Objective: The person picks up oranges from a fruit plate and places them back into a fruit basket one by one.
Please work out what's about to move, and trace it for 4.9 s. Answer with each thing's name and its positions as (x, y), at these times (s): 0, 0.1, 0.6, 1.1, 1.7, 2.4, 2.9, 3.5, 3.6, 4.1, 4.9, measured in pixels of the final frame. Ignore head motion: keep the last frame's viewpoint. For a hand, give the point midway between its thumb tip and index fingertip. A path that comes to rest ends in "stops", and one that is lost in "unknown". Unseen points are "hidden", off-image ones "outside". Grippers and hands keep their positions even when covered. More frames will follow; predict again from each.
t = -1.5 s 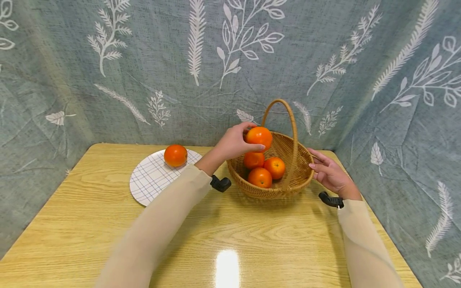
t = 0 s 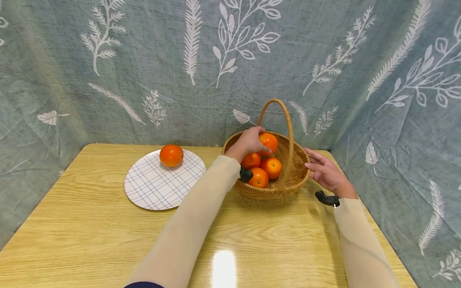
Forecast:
orange: (267, 144) (267, 144) (270, 146) (272, 159) stops
orange: (171, 155) (171, 155) (171, 155) (171, 155) (171, 155) (171, 155) (171, 155) (171, 155) (173, 156) (171, 155) (186, 146)
left hand: (259, 141) (259, 142) (262, 143) (257, 145) (249, 138) (228, 136) (200, 146) (175, 148) (172, 149) (168, 151) (182, 143)

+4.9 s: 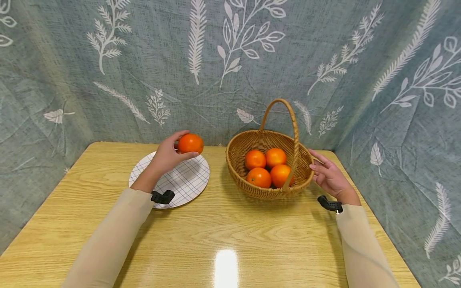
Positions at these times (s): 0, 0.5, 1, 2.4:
orange: (190, 145) (208, 142) (226, 143) (246, 160)
left hand: (186, 142) (203, 140) (220, 142) (241, 160)

